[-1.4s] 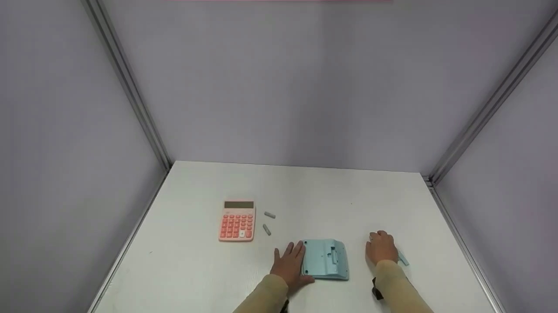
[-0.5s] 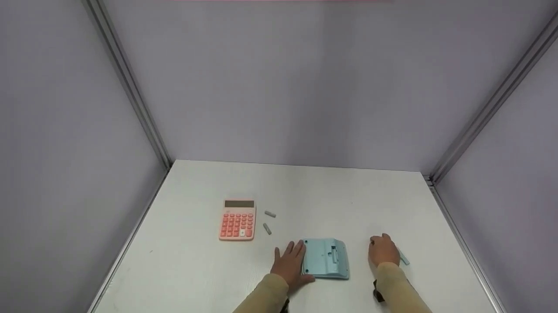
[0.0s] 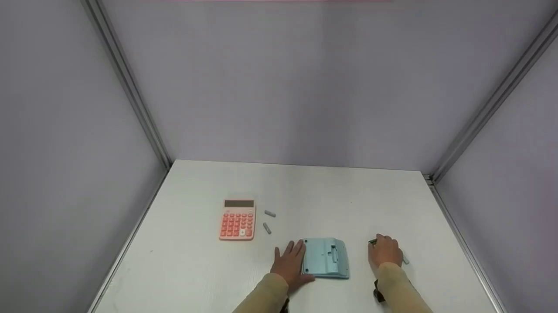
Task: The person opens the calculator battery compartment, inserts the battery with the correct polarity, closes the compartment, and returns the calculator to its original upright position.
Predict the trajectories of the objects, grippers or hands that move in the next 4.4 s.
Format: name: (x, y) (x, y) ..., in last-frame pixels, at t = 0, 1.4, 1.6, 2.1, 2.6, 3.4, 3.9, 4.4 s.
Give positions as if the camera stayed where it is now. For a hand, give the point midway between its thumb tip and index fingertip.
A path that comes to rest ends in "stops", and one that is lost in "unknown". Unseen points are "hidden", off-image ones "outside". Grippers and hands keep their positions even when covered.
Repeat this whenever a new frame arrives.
green and black battery: (373, 241) (373, 242) (372, 241) (357, 235) (342, 239) (336, 248) stops
right hand: (373, 241) (373, 241) (373, 241) (355, 235) (339, 239) (332, 249) stops

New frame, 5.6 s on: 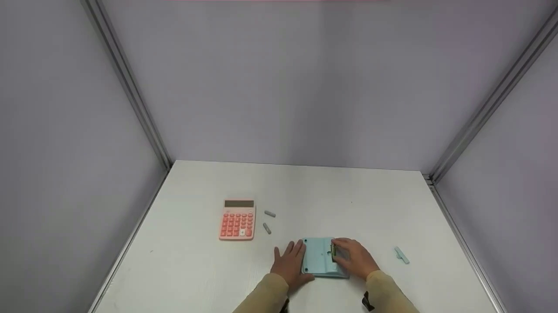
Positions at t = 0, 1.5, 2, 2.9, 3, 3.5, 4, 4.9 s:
right hand: (332, 250) (332, 252) (333, 253) (333, 254) (332, 254) (334, 254) (371, 242) (401, 257)

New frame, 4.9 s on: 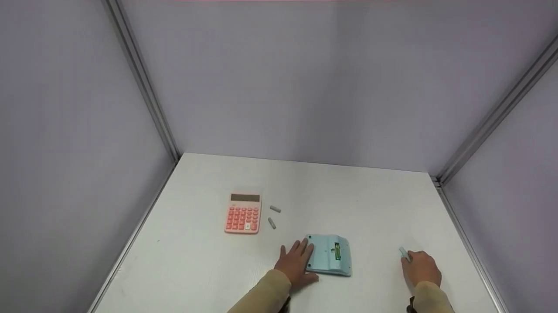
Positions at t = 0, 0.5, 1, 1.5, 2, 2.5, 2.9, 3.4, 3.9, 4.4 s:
light blue battery cover: (405, 255) (404, 255) (400, 255) (397, 255) (395, 255) (383, 248) (368, 244) (352, 243) (342, 251) (338, 251)
right hand: (405, 257) (403, 257) (397, 254) (395, 256) (392, 255) (379, 247) (365, 243) (349, 244) (339, 253) (337, 253)

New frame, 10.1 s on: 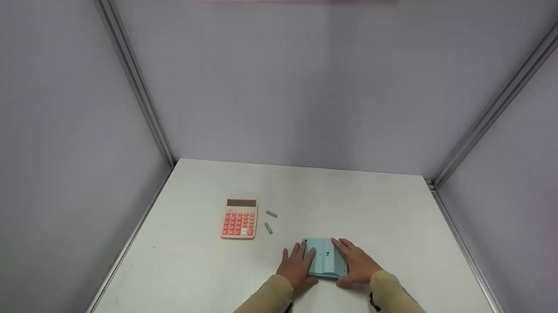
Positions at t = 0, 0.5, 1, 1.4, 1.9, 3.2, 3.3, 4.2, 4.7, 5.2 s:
light blue calculator: (325, 258) (326, 255) (328, 252) (328, 251) (328, 248) (328, 244) (329, 244) (337, 253) (340, 255) (341, 257)
light blue battery cover: (331, 255) (331, 252) (330, 248) (329, 246) (328, 243) hidden hidden hidden hidden hidden
left hand: (315, 265) (318, 264) (318, 260) (317, 257) (316, 256) (317, 251) (318, 251) (322, 246) (325, 259) (325, 260)
right hand: (332, 261) (332, 258) (332, 254) (331, 252) (330, 249) (339, 231) (340, 231) (346, 231) stops

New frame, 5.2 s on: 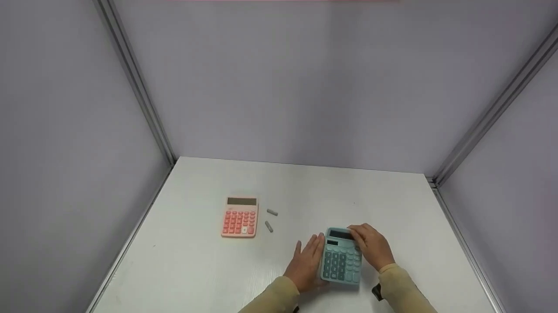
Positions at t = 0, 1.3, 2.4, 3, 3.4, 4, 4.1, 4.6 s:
light blue calculator: (342, 256) (334, 233) (333, 226) stops
left hand: (326, 259) (322, 239) (322, 235) (321, 231) (319, 231) (322, 233) (324, 233) (310, 230)
right hand: (348, 231) (333, 240) (330, 232) stops

